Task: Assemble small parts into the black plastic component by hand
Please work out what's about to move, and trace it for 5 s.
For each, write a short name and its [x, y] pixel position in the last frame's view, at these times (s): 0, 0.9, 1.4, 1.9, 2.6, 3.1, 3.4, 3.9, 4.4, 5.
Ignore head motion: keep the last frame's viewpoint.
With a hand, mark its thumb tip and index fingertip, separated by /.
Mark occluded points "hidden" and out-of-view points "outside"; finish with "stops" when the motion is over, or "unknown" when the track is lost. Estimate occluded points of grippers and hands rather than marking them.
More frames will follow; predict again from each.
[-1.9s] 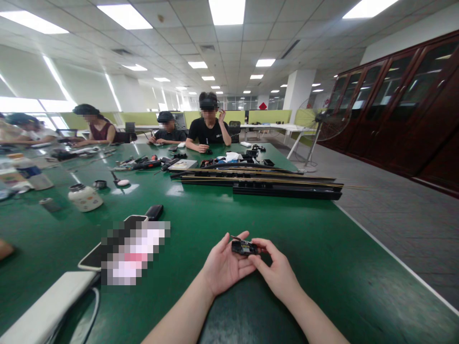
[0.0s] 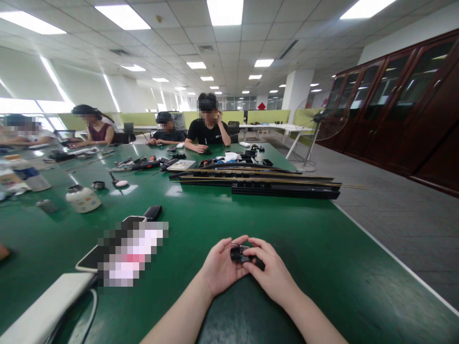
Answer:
small circuit board with metal connector: [245, 257] [251, 249] [255, 241] [261, 238] [265, 236] [250, 244] [243, 257] [244, 257] [247, 247] [245, 252]
left hand: [233, 239]/[248, 238] [231, 237]/[246, 237] [232, 236]/[248, 238] [231, 236]/[247, 237] [231, 235]/[248, 237] [230, 235]/[247, 238] [232, 235]/[246, 240] [232, 236]/[247, 241] [243, 255]/[248, 238] [247, 266]/[247, 242]
right hand: [249, 263]/[243, 255] [252, 254]/[248, 246] [256, 245]/[255, 237] [266, 237]/[263, 232] [268, 235]/[266, 235] [253, 249]/[252, 241] [245, 263]/[239, 255] [249, 265]/[240, 252] [252, 256]/[249, 239] [250, 261]/[247, 247]

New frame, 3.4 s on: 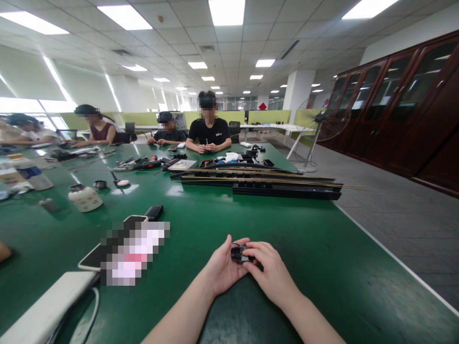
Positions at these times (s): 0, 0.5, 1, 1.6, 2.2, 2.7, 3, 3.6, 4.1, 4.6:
small circuit board with metal connector: [245, 257] [245, 258] [249, 247] [246, 253] [245, 255] stops
left hand: [233, 235]/[247, 240] [233, 236]/[248, 241] [244, 256]/[250, 238] [248, 266]/[248, 242] [249, 272]/[249, 243] [253, 271]/[253, 246] [254, 273]/[254, 247] stops
right hand: [247, 263]/[240, 255] [251, 265]/[241, 252] [253, 256]/[250, 239] [251, 261]/[248, 247] [249, 263]/[247, 250] [250, 262]/[246, 247] [250, 262]/[246, 254] stops

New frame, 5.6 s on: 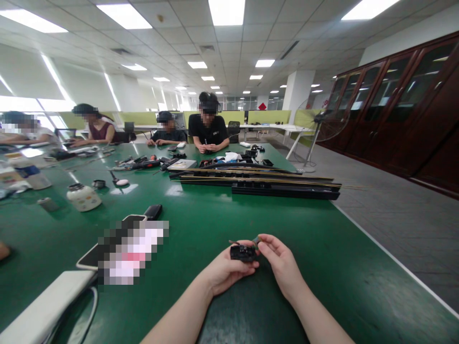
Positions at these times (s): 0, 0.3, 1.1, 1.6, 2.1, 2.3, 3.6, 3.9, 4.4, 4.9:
black plastic housing with wires: [242, 253] [243, 253] [243, 253] [244, 253] [243, 253] [243, 253] [244, 254] [240, 251] [241, 249] [245, 242]
small circuit board with metal connector: [257, 240] [259, 241] [264, 237] [265, 236] [263, 237] [259, 238] [244, 258] [243, 254] [242, 252] [245, 245]
left hand: [250, 274]/[251, 245] [251, 273]/[252, 245] [252, 272]/[251, 245] [252, 272]/[251, 245] [251, 269]/[251, 245] [251, 270]/[251, 245] [239, 241]/[248, 240] [232, 233]/[246, 239] [231, 231]/[246, 238] [236, 225]/[248, 232]
right hand: [260, 243]/[259, 237] [263, 240]/[260, 234] [269, 236]/[265, 233] [269, 236]/[266, 233] [268, 236]/[266, 233] [263, 240]/[261, 235] [248, 264]/[242, 251] [260, 242]/[254, 237] [261, 239]/[254, 240] [259, 246]/[255, 236]

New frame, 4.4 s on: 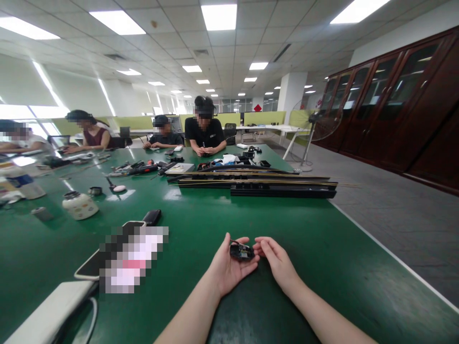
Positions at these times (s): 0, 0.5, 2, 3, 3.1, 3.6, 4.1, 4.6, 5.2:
small circuit board with metal connector: [243, 254] [246, 246] [251, 249] [262, 237] [262, 237] [264, 235] [264, 235] [264, 235] [258, 240]
left hand: [231, 234]/[246, 240] [236, 227]/[248, 234] [242, 231]/[252, 234] stops
right hand: [262, 240]/[255, 241] [259, 247]/[255, 238] [255, 255]/[251, 248] [263, 242]/[263, 234] [265, 241]/[263, 233] [268, 237]/[265, 231] [268, 237]/[265, 232] [268, 237]/[264, 232] [262, 244]/[260, 237]

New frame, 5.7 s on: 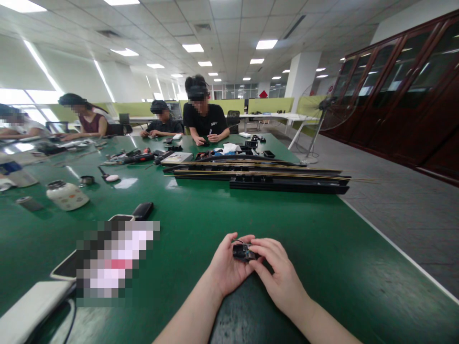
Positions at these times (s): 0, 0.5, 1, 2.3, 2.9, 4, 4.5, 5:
small circuit board with metal connector: [250, 254] [249, 257] [248, 256] [245, 248] [246, 248] [251, 255] [253, 252] [259, 246]
right hand: [254, 262]/[247, 251] [255, 263]/[247, 255] [254, 262]/[251, 246] [254, 260]/[252, 242] [255, 259]/[252, 242] [254, 260]/[249, 251] [257, 259]/[254, 251] [264, 253]/[262, 243]

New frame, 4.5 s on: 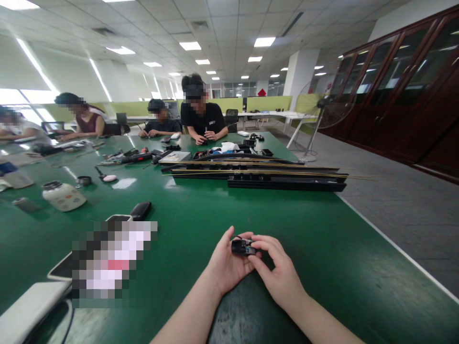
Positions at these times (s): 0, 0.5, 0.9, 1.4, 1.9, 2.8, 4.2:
small circuit board with metal connector: [250, 249] [256, 244] [264, 235] [268, 232] [272, 231] [273, 231] [269, 231]
right hand: [254, 256]/[251, 248] [261, 250]/[259, 240] [267, 243]/[267, 230] [272, 236]/[270, 227] [277, 233]/[273, 227] [276, 231]/[272, 227] [272, 234]/[270, 227]

